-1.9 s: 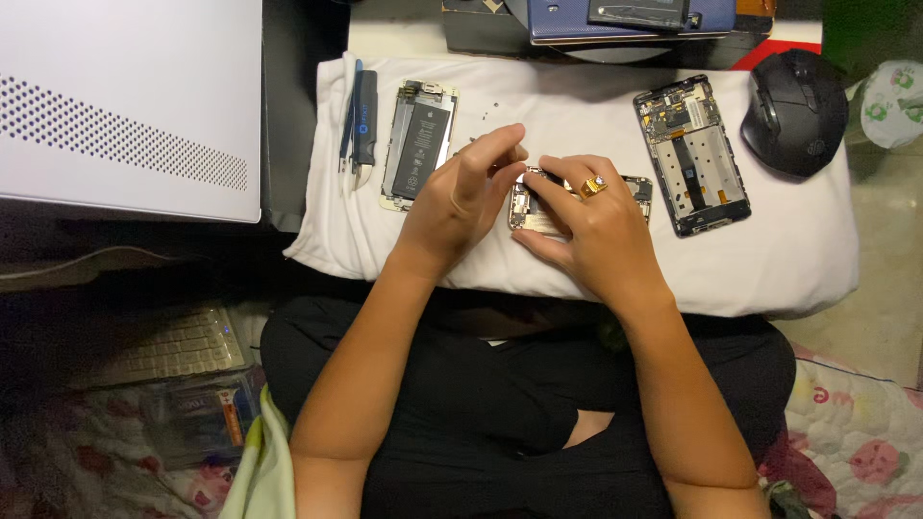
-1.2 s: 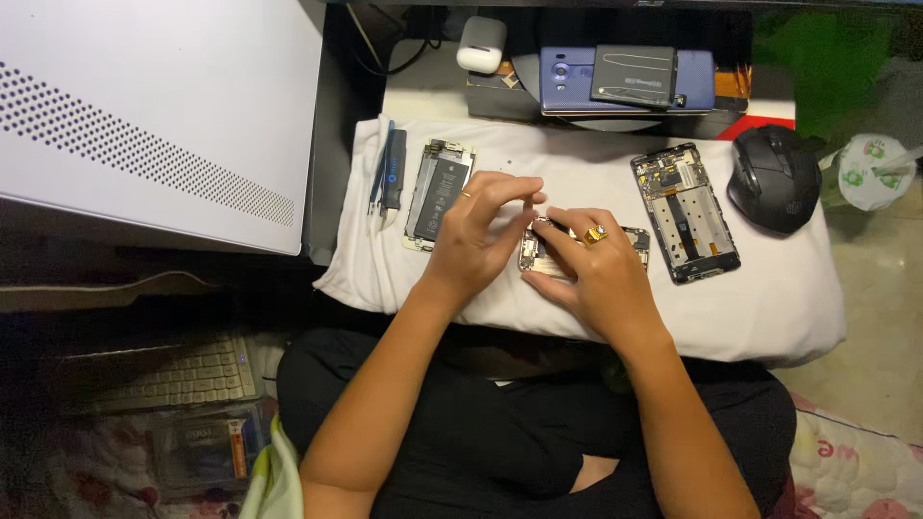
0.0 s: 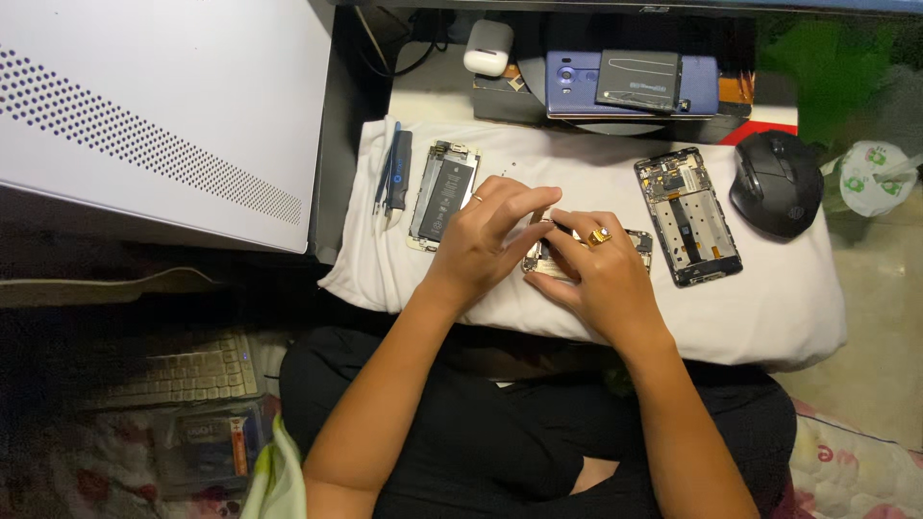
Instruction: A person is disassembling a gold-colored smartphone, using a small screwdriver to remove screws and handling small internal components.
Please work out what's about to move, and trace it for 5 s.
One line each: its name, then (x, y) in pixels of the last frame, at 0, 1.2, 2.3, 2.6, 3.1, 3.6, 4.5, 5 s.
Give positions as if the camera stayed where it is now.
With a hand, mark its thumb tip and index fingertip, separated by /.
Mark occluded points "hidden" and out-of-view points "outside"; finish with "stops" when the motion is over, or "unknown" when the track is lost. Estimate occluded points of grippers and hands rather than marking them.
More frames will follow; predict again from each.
small gold screwdriver: (541, 215) (504, 193) (510, 194) (511, 194) (510, 194) (506, 191) (499, 192) (458, 172)
left hand: (555, 231)/(563, 198) (514, 208)/(495, 169) (520, 211)/(504, 173) (520, 212)/(505, 174) (519, 211)/(503, 172) (513, 208)/(499, 171) (508, 210)/(487, 171) (455, 193)/(462, 149)
right hand: (533, 276)/(544, 241) (533, 277)/(532, 238) (534, 277)/(533, 237) (534, 277)/(533, 237) (534, 276)/(533, 236) (534, 276)/(533, 235) (544, 279)/(549, 228) (592, 293)/(603, 203)

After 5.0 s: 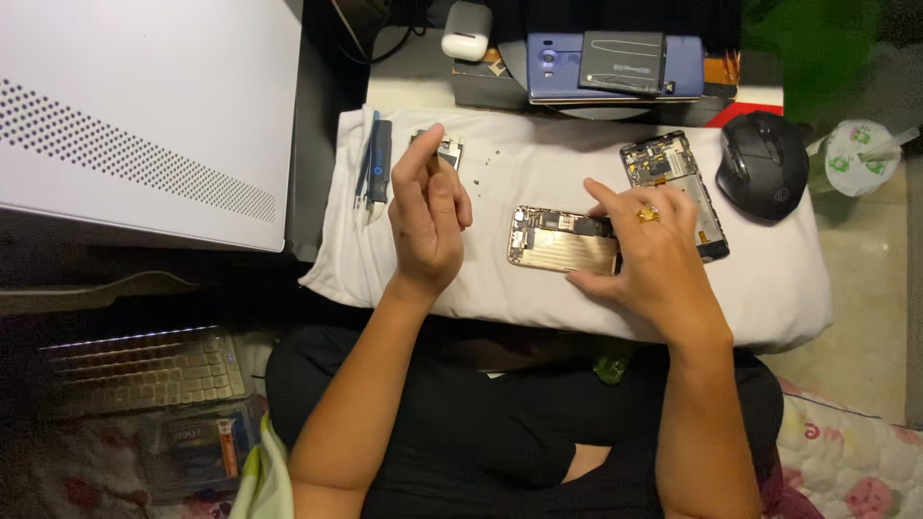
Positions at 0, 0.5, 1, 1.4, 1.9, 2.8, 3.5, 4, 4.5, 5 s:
opened gold smartphone chassis: (571, 242) (571, 228) (547, 207) (526, 200) (526, 201) (533, 208) (533, 207) (534, 207) (536, 208) (559, 214)
small gold screwdriver: (437, 163) (454, 193) (477, 204) (458, 200) (463, 202) (468, 209) (467, 211) (469, 210) (468, 210) (505, 226)
left hand: (435, 184)/(440, 138) (498, 192)/(469, 208) (524, 209)/(491, 227) (499, 191)/(471, 217) (500, 201)/(469, 227) (510, 207)/(475, 235) (508, 207)/(475, 234) (510, 209)/(475, 234) (511, 209)/(477, 234) (555, 235)/(513, 246)
right hand: (580, 282)/(589, 191) (562, 259)/(591, 183) (530, 251)/(584, 187) (582, 226)/(558, 205) (568, 232)/(555, 212) (573, 239)/(562, 225) (570, 244)/(558, 232) (573, 242)/(559, 229) (578, 243)/(567, 228) (538, 269)/(598, 174)

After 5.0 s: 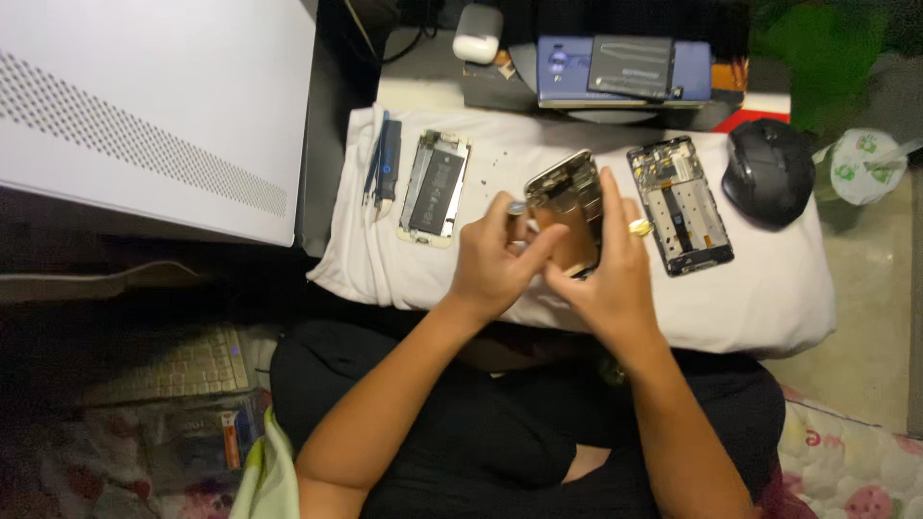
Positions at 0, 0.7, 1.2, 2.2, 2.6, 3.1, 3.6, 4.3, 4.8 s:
opened gold smartphone chassis: (567, 213) (553, 242) (549, 240) (549, 239) (554, 242) (554, 240) (553, 241) (547, 240) (564, 225)
small gold screwdriver: (513, 225) (436, 158) (457, 164) (494, 184) (506, 195) (516, 201) (519, 203) (489, 187) (490, 181)
left hand: (563, 235)/(521, 244) (443, 149)/(446, 161) (465, 163)/(466, 165) (501, 183)/(496, 180) (517, 194)/(509, 194) (525, 201)/(516, 201) (530, 204)/(519, 202) (499, 184)/(491, 176) (500, 193)/(472, 150)
right hand: (544, 268)/(606, 175) (549, 286)/(548, 222) (544, 281)/(535, 225) (550, 236)/(556, 212) (551, 234)/(561, 219) (556, 229)/(567, 228) (557, 230)/(569, 237) (522, 274)/(552, 211) (549, 258)/(571, 207)

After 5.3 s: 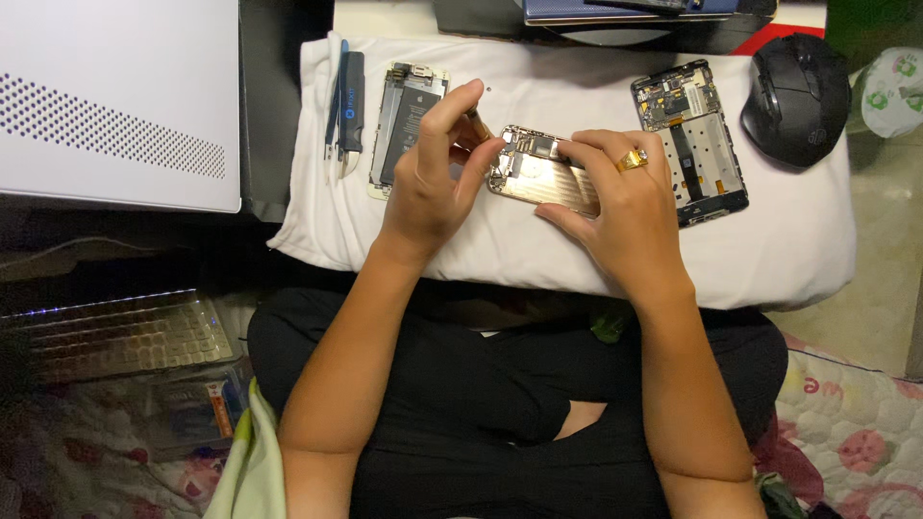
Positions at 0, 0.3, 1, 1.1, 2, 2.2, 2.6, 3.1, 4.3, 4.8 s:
small gold screwdriver: (480, 128) (484, 130) (503, 143) (498, 142) (507, 139) (505, 142) (507, 142) (498, 130) (499, 133) (510, 141)
left hand: (496, 146)/(472, 98) (499, 149)/(479, 100) (520, 160)/(524, 120) (519, 158)/(522, 120) (513, 154)/(526, 121) (521, 159)/(525, 124) (520, 159)/(528, 125) (509, 158)/(499, 99) (497, 140)/(482, 123) (509, 146)/(492, 122)
right hand: (539, 214)/(563, 153) (538, 214)/(562, 153) (541, 214)/(565, 158) (541, 214)/(563, 158) (542, 213)/(561, 160) (541, 214)/(562, 161) (541, 215)/(561, 162) (540, 215)/(562, 161) (554, 178)/(562, 164) (560, 172)/(568, 176)

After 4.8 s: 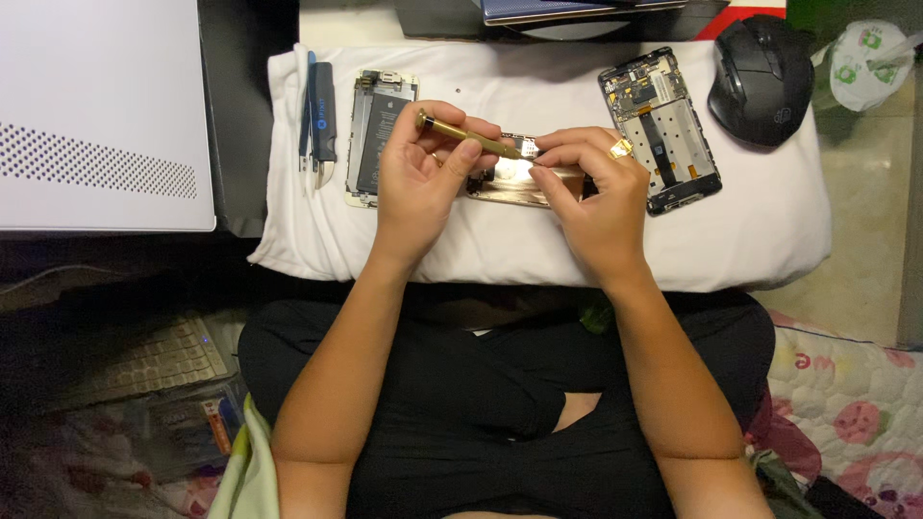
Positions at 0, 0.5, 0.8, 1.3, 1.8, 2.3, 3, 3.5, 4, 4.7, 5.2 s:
small gold screwdriver: (479, 140) (479, 139) (477, 139) (477, 141) (426, 127) (447, 135) (451, 137) (448, 135) (436, 131) (437, 131) (447, 134)
left hand: (478, 146)/(460, 123) (477, 145)/(458, 122) (475, 145)/(456, 122) (479, 147)/(462, 125) (441, 132)/(408, 91) (464, 157)/(436, 111) (466, 156)/(441, 112) (464, 157)/(437, 110) (443, 134)/(406, 88) (446, 139)/(412, 89) (462, 153)/(437, 103)
right hand: (531, 167)/(540, 171) (531, 169)/(541, 175) (529, 170)/(539, 174) (528, 171)/(537, 174) (505, 211)/(524, 139) (508, 203)/(525, 151) stops

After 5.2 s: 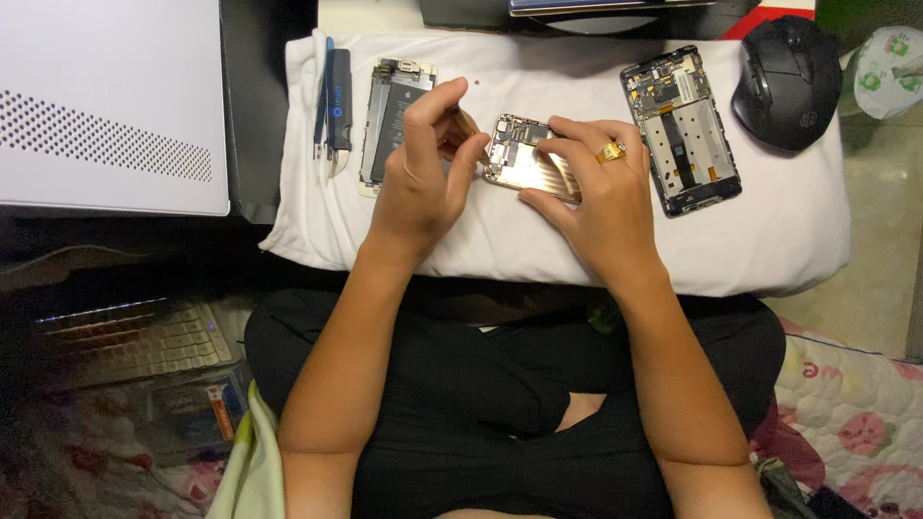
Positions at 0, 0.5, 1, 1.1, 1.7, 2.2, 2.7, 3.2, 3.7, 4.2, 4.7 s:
small gold screwdriver: (466, 127) (461, 125) (485, 136) (491, 138) (492, 146) (494, 145) (492, 145) (487, 142) (494, 149) stops
left hand: (479, 147)/(457, 94) (474, 143)/(451, 91) (500, 158)/(494, 111) (508, 160)/(503, 114) (507, 162)/(515, 121) (505, 155)/(518, 131) (499, 149)/(513, 126) (507, 154)/(507, 118) (512, 157)/(516, 133) stops

